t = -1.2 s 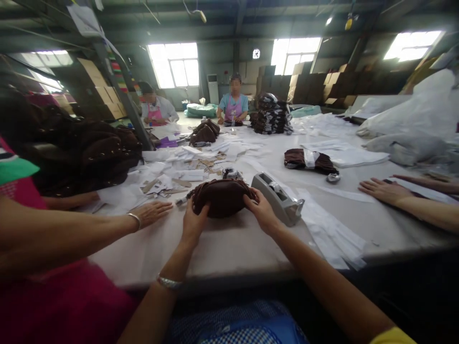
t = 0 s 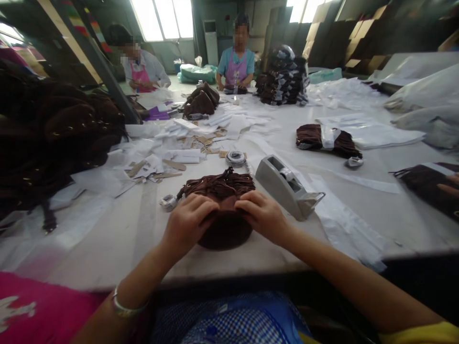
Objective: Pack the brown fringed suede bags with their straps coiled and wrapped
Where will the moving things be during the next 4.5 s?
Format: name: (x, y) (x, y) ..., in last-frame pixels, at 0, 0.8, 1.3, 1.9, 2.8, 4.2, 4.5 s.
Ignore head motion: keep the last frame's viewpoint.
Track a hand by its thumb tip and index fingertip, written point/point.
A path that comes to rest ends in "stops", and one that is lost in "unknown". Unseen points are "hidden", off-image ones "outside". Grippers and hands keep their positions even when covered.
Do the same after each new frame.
brown fringed suede bag: (221, 207) (218, 214) (219, 216) (219, 221) (219, 222) (219, 218) (217, 218)
left hand: (214, 214)/(217, 213) (204, 231)/(197, 219) (203, 235)/(202, 231) (183, 257)/(182, 257) (194, 273)/(187, 234) (220, 267)/(229, 254) (206, 264)/(210, 241)
right hand: (240, 211)/(232, 207) (251, 218)/(250, 211) (255, 225)/(246, 216) (269, 237)/(259, 228) (265, 236)/(260, 230) (243, 255)/(226, 240) (232, 254)/(218, 241)

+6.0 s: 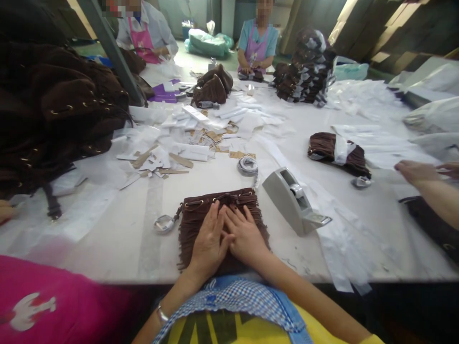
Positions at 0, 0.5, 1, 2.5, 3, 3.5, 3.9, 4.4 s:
brown fringed suede bag: (221, 229) (222, 229) (221, 231) (214, 236) (214, 214) (215, 219) (211, 214) (208, 209)
left hand: (234, 233)/(228, 207) (216, 223)/(221, 198) (170, 203)/(161, 191) (228, 244)/(233, 236) (190, 201)/(193, 198) (190, 200)/(191, 202) (181, 199)/(180, 203) (177, 202)/(182, 199)
right hand: (226, 229)/(220, 212) (226, 243)/(215, 228) (225, 244)/(217, 230) (225, 232)/(215, 228) (230, 173)/(224, 170) (219, 187)/(218, 193) (220, 184)/(220, 192) (205, 196)/(200, 196)

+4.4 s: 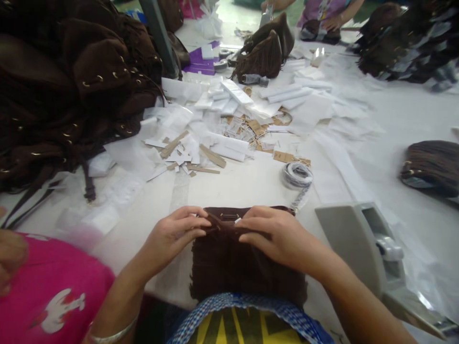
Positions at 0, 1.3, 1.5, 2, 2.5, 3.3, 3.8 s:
brown fringed suede bag: (246, 256) (249, 256) (249, 254) (247, 256) (248, 253) (242, 249) (241, 268)
left hand: (204, 230)/(210, 224) (213, 265)/(222, 261) (219, 265)/(228, 266) (217, 240)/(224, 236) (206, 265)/(215, 263) (204, 227)/(203, 207) (219, 251)/(226, 233)
right hand: (244, 238)/(235, 230) (219, 212)/(217, 216) (218, 209)/(216, 211) (233, 215)/(232, 216) (235, 206)/(238, 206) (253, 194)/(251, 189) (261, 222)/(258, 199)

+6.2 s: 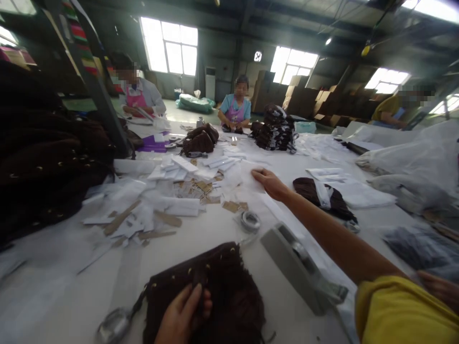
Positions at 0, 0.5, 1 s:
small white tissue paper sheet: (254, 179) (225, 335) outside
right hand: (253, 174)/(249, 176) (218, 314)/(223, 305) (219, 335)/(220, 318)

